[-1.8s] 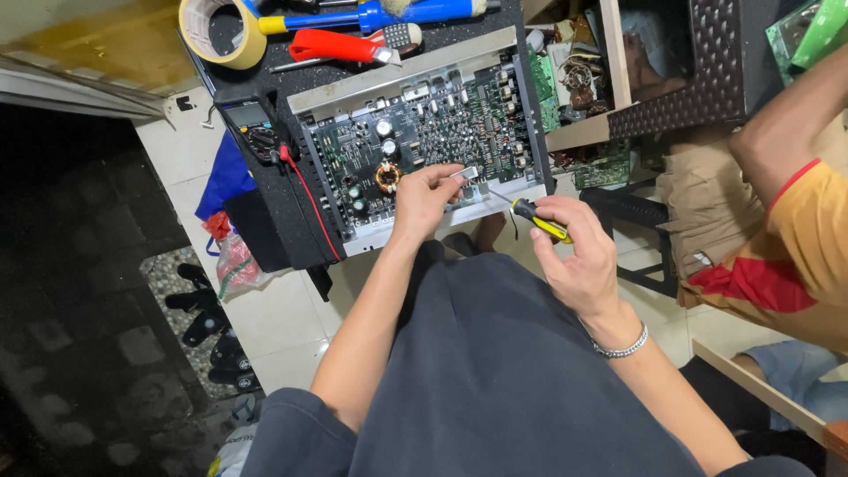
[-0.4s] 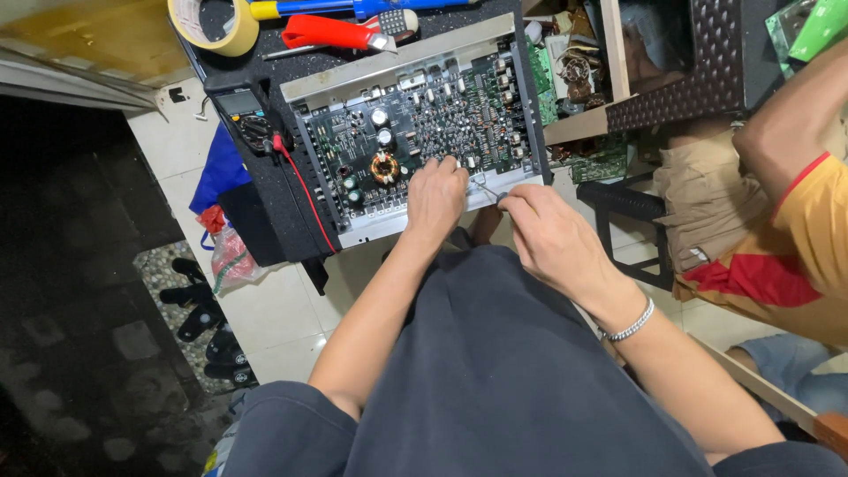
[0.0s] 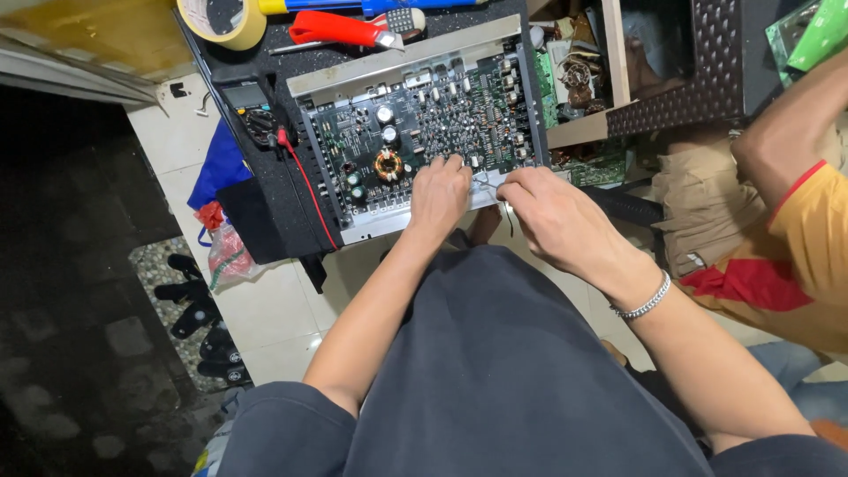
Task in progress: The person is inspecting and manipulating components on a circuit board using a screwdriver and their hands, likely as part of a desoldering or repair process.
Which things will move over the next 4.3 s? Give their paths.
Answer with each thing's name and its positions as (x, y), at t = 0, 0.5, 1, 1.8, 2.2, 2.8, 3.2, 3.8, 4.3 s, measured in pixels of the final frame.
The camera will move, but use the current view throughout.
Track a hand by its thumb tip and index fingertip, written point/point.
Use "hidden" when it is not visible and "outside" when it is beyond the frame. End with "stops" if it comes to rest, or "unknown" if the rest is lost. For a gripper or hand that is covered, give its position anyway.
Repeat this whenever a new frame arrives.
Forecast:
left hand: (463, 173)/(462, 181) (462, 175)/(462, 180) (465, 175)/(463, 179) (465, 176)/(464, 180) (466, 178)/(465, 180) (465, 181)/(455, 179) (467, 185)/(457, 182) stops
right hand: (517, 200)/(509, 199) (514, 199)/(511, 198) (490, 195)/(512, 199) (504, 201)/(506, 189) (513, 190)/(513, 190) (515, 169)/(511, 168) (503, 184)/(508, 184) (506, 196)/(514, 181) (502, 198)/(523, 188)

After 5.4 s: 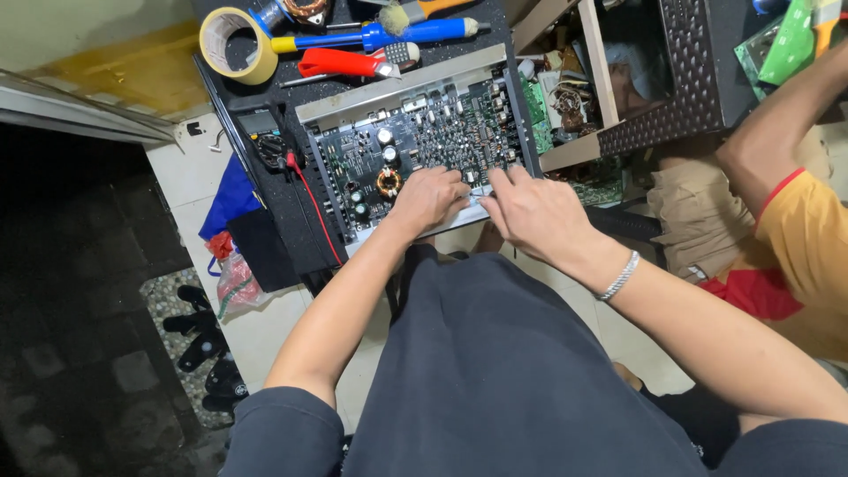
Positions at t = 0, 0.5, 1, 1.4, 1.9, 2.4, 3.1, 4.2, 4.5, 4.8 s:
yellow and black screwdriver: (496, 195) (495, 191) (496, 188) hidden hidden hidden (553, 211) (543, 215) stops
left hand: (468, 202)/(455, 195) (468, 200)/(455, 195) (465, 200)/(453, 196) (461, 201)/(455, 196) (465, 192)/(457, 192) (460, 203)/(459, 196) (203, 38)/(203, 33) (220, 47)/(226, 31) (235, 38)/(232, 41) (242, 49)/(234, 46)
right hand: (492, 195)/(505, 189) (500, 190)/(504, 185) (502, 189)/(508, 184) (502, 202)/(494, 183) (496, 188)/(500, 182) (497, 192)/(505, 191) (574, 215)/(570, 214) (564, 220)/(562, 216) stops

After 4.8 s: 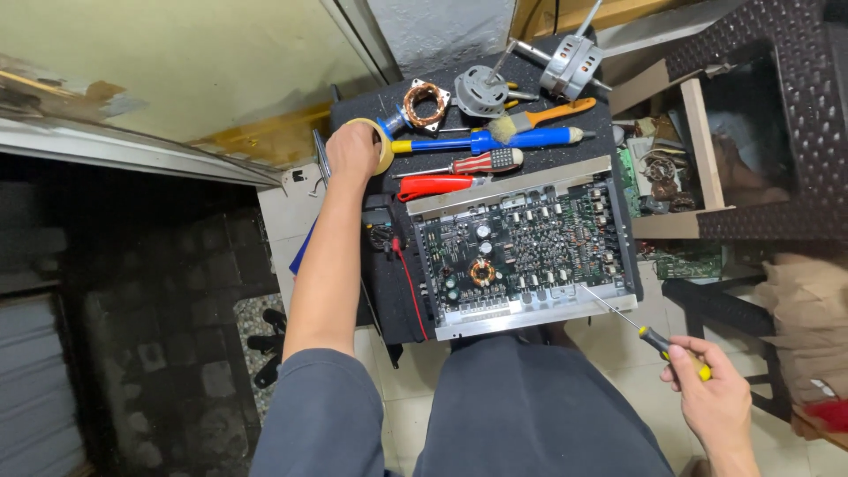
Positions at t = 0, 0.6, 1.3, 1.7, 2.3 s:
yellow and black screwdriver: (653, 339) (660, 337) (655, 317) (670, 380) (687, 393)
small silver screw: hidden hidden (577, 277) (607, 320) (652, 384)
left hand: (373, 146)/(367, 143) (367, 143)/(364, 143) (579, 275)/(583, 267) (619, 348)/(622, 340) (652, 391)/(648, 374)
right hand: (678, 352)/(673, 344) (684, 353)/(679, 345) (619, 310)/(619, 291) (643, 369)/(638, 362) (665, 395)/(665, 385)

